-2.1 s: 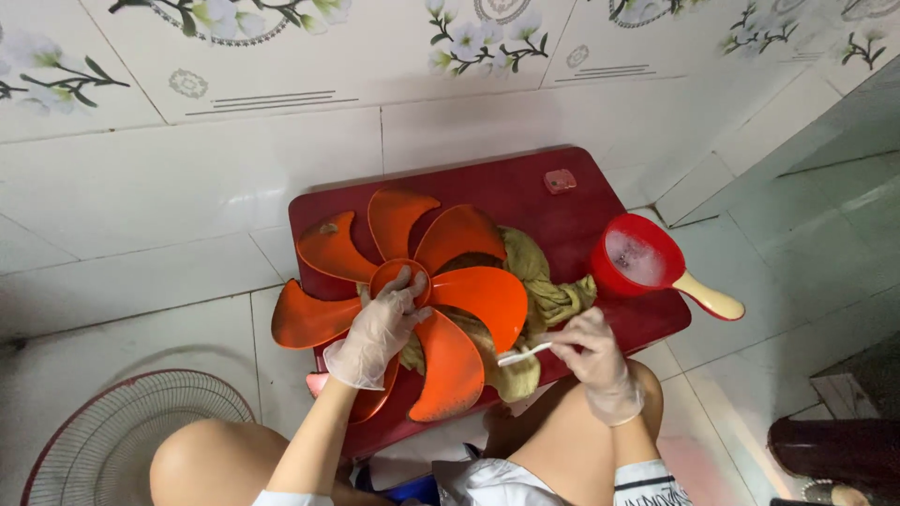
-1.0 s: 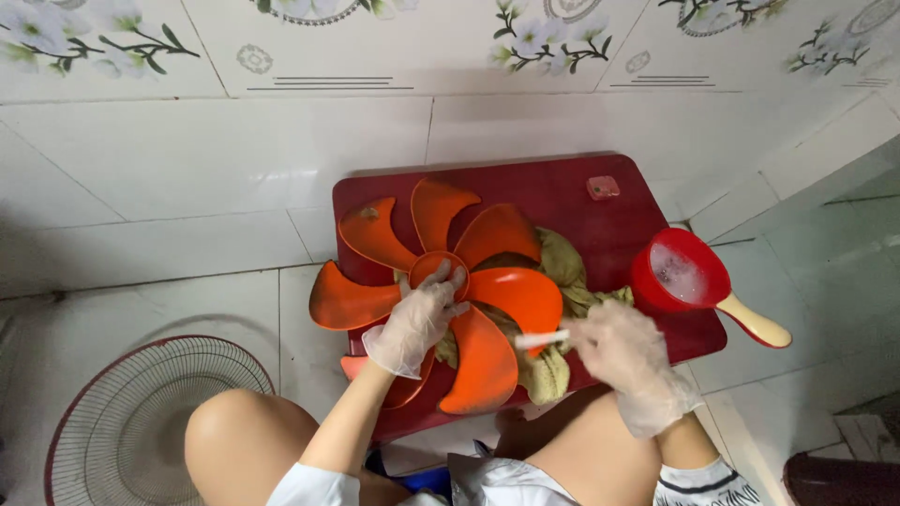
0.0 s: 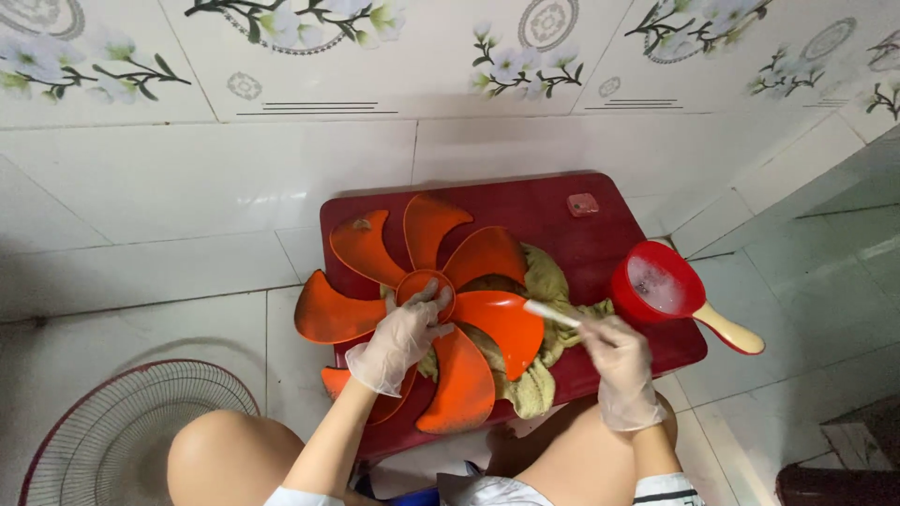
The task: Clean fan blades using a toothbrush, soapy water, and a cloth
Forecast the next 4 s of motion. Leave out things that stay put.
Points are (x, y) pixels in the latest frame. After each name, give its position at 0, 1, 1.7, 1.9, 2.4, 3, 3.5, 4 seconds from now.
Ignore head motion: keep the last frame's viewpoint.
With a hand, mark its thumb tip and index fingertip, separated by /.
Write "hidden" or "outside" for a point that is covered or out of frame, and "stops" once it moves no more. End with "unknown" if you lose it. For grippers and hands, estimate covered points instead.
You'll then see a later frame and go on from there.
white toothbrush: (562, 318) (558, 335) (490, 330) (491, 332) (535, 344) (660, 290) (659, 303) (659, 303)
olive green cloth: (551, 312) (551, 312) (551, 312) (551, 312) (551, 312) (551, 312) (553, 307) (522, 314)
left hand: (445, 331)/(449, 292) (446, 335)/(453, 297) (444, 338)/(443, 328) (440, 341)/(445, 333) (442, 336)/(448, 304) (448, 342)/(437, 334) (445, 325)/(442, 293) (436, 328)/(439, 298)
right hand: (576, 339)/(570, 326) (566, 348)/(561, 325) (512, 339)/(503, 328) (520, 338)/(510, 331) (557, 359)/(552, 353) (678, 283)/(681, 277) (608, 349)/(604, 357) (467, 315)/(460, 299)

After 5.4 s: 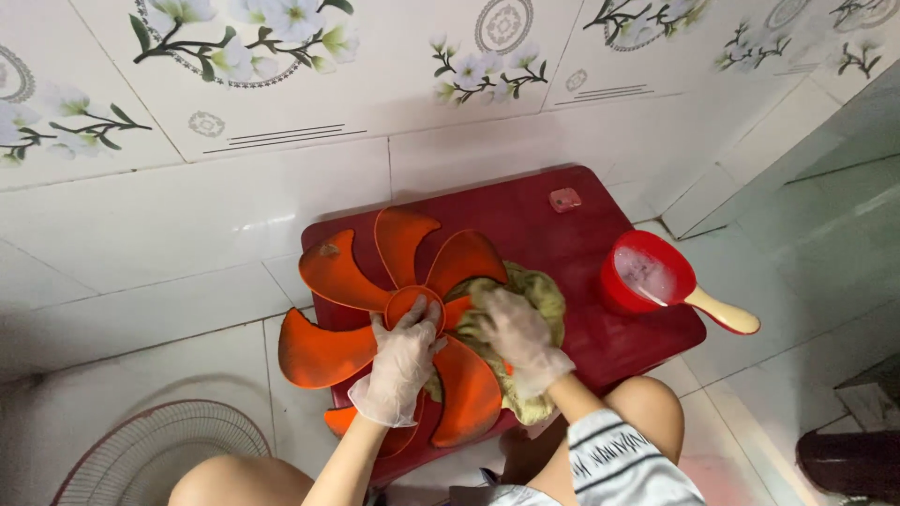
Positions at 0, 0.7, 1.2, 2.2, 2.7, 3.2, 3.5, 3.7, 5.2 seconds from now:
white toothbrush: (651, 295) (651, 295) (651, 295) (649, 289) (677, 265) (527, 309) (521, 320) (540, 307) (492, 328)
olive green cloth: (529, 318) (526, 332) (531, 321) (551, 335) stops
left hand: (443, 342)/(432, 324) (432, 341)/(421, 326) (444, 343)/(436, 319) (440, 344)/(412, 287) (440, 349)/(400, 295) (429, 358)/(428, 304) (427, 357)/(428, 312) (430, 360)/(430, 315) (434, 358)/(433, 325)
right hand: (480, 319)/(483, 300) (515, 351)/(508, 348) (515, 331)/(516, 315) (645, 295)/(648, 292) (700, 328)/(697, 295) (544, 330)/(538, 312) (544, 337)/(540, 323) (561, 329)/(560, 325) (503, 325)/(504, 323)

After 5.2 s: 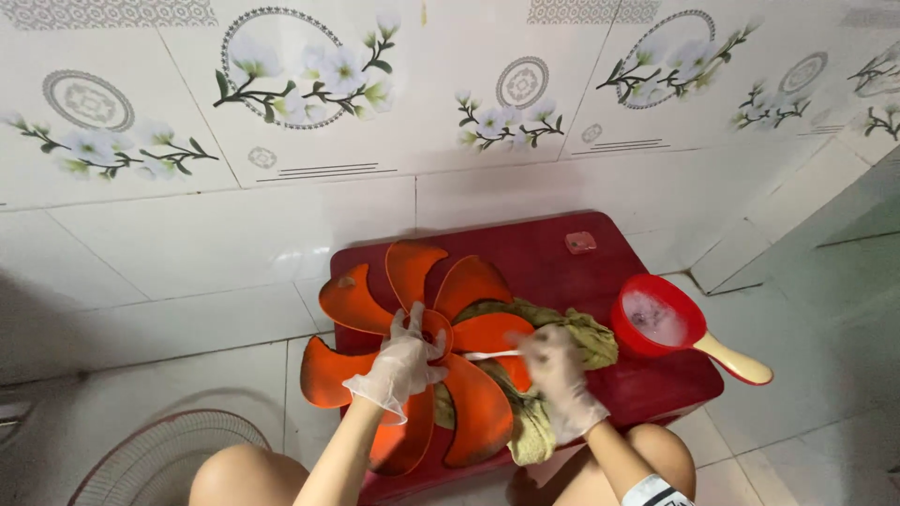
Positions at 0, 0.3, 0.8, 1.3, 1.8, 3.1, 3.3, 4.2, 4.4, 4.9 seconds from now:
orange fan blade: (426, 336) (420, 339) (415, 338) (415, 338) (418, 355) (425, 341) stops
white toothbrush: (501, 354) (500, 366) (506, 353) (520, 336) (662, 315) (482, 356) (476, 347) (478, 351) (478, 353) (492, 383)
left hand: (443, 377)/(445, 347) (444, 373)/(440, 341) (84, 368)/(87, 334) (382, 476)/(381, 446) (404, 392)/(424, 317) (431, 373)/(432, 315) (433, 363)/(438, 334) (444, 369)/(440, 347) (442, 367)/(439, 349) (440, 368)/(439, 357)
right hand: (511, 352)/(513, 350) (514, 371)/(505, 354) (531, 365)/(516, 348) (546, 359)/(533, 336) (682, 343)/(680, 320) (499, 352)/(488, 344) (494, 340)/(480, 335) (492, 347)/(494, 344) (490, 348)/(495, 346) (505, 379)/(505, 377)

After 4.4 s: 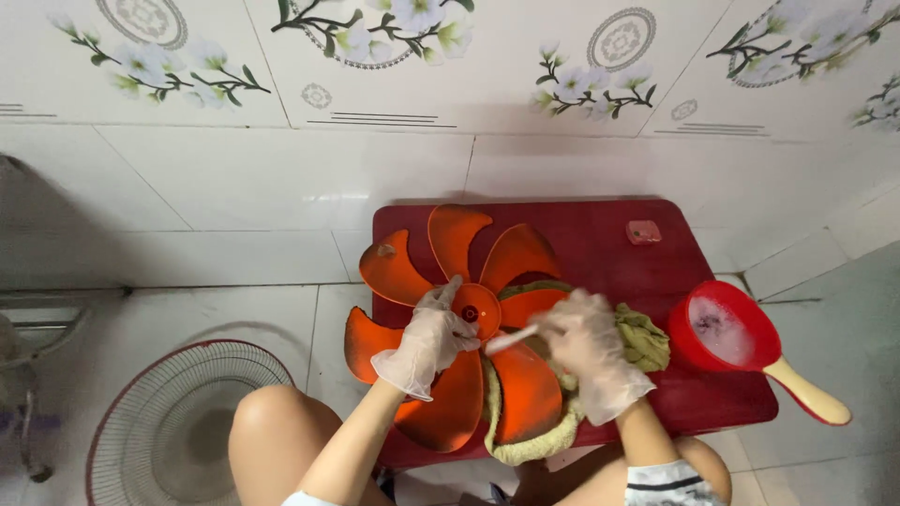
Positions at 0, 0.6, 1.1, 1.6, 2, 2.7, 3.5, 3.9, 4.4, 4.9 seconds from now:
white toothbrush: (519, 335) (527, 367) (521, 350) (548, 374) (547, 380) (550, 390) (540, 394) (545, 396) (547, 428) (547, 413)
right hand: (535, 333)/(541, 332) (546, 367)/(545, 364) (551, 366)/(534, 361) (578, 390)/(553, 370) (573, 401)/(553, 374) (572, 415)/(559, 394) (563, 427)/(552, 400) (567, 433)/(555, 407) (566, 462)/(559, 436) (568, 458)/(558, 437)

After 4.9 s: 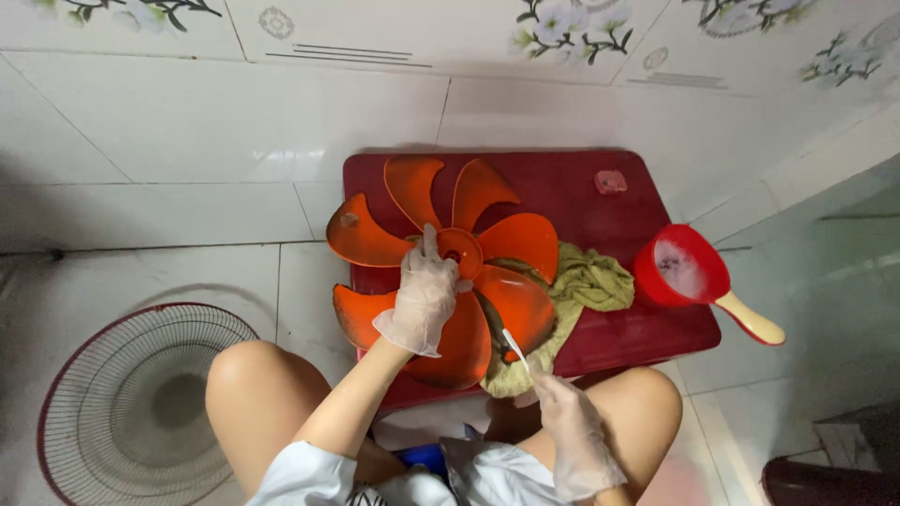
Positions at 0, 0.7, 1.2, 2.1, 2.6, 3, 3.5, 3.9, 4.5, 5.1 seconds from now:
white toothbrush: (520, 356) (537, 368) (613, 331) (686, 273) (687, 265) (675, 269) (602, 272) (521, 289) (518, 281) (490, 280)
right hand: (541, 394)/(531, 377) (556, 401)/(549, 376) (630, 363)/(620, 336) (724, 300)/(713, 281) (698, 272)/(696, 269) (691, 276)/(690, 279) (626, 295)/(632, 293) (548, 299)/(542, 295) (534, 283)/(531, 284) (509, 269)/(500, 277)

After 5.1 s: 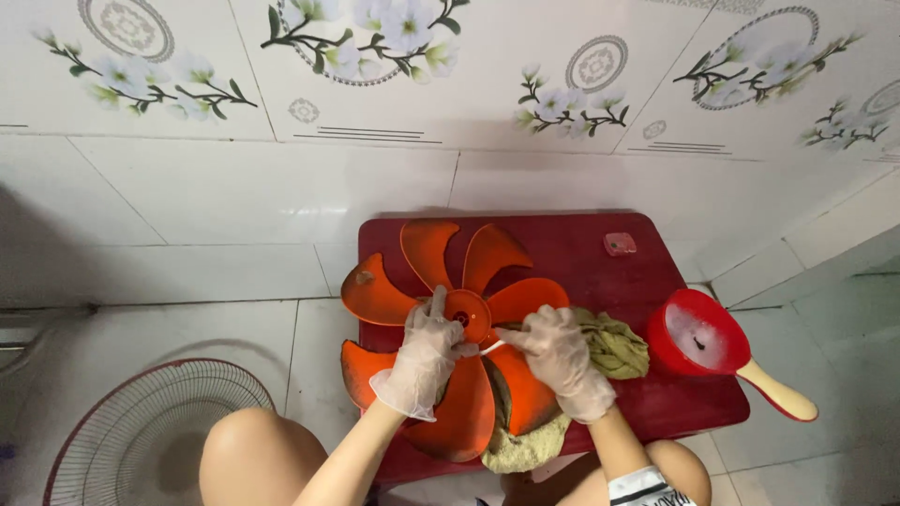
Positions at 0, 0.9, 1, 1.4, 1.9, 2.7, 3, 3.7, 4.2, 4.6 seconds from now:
white toothbrush: (499, 344) (540, 341) (533, 357) (541, 363) (546, 391) (714, 328) (647, 332) (569, 358) (558, 346) (548, 350)
right hand: (519, 334)/(510, 341) (562, 342)/(552, 340) (560, 350)/(550, 350) (575, 357)/(562, 355) (580, 386)/(570, 385) (738, 374)/(728, 364) (671, 361)/(669, 353) (591, 368)/(580, 365) (588, 364)/(574, 352) (566, 362)/(556, 351)

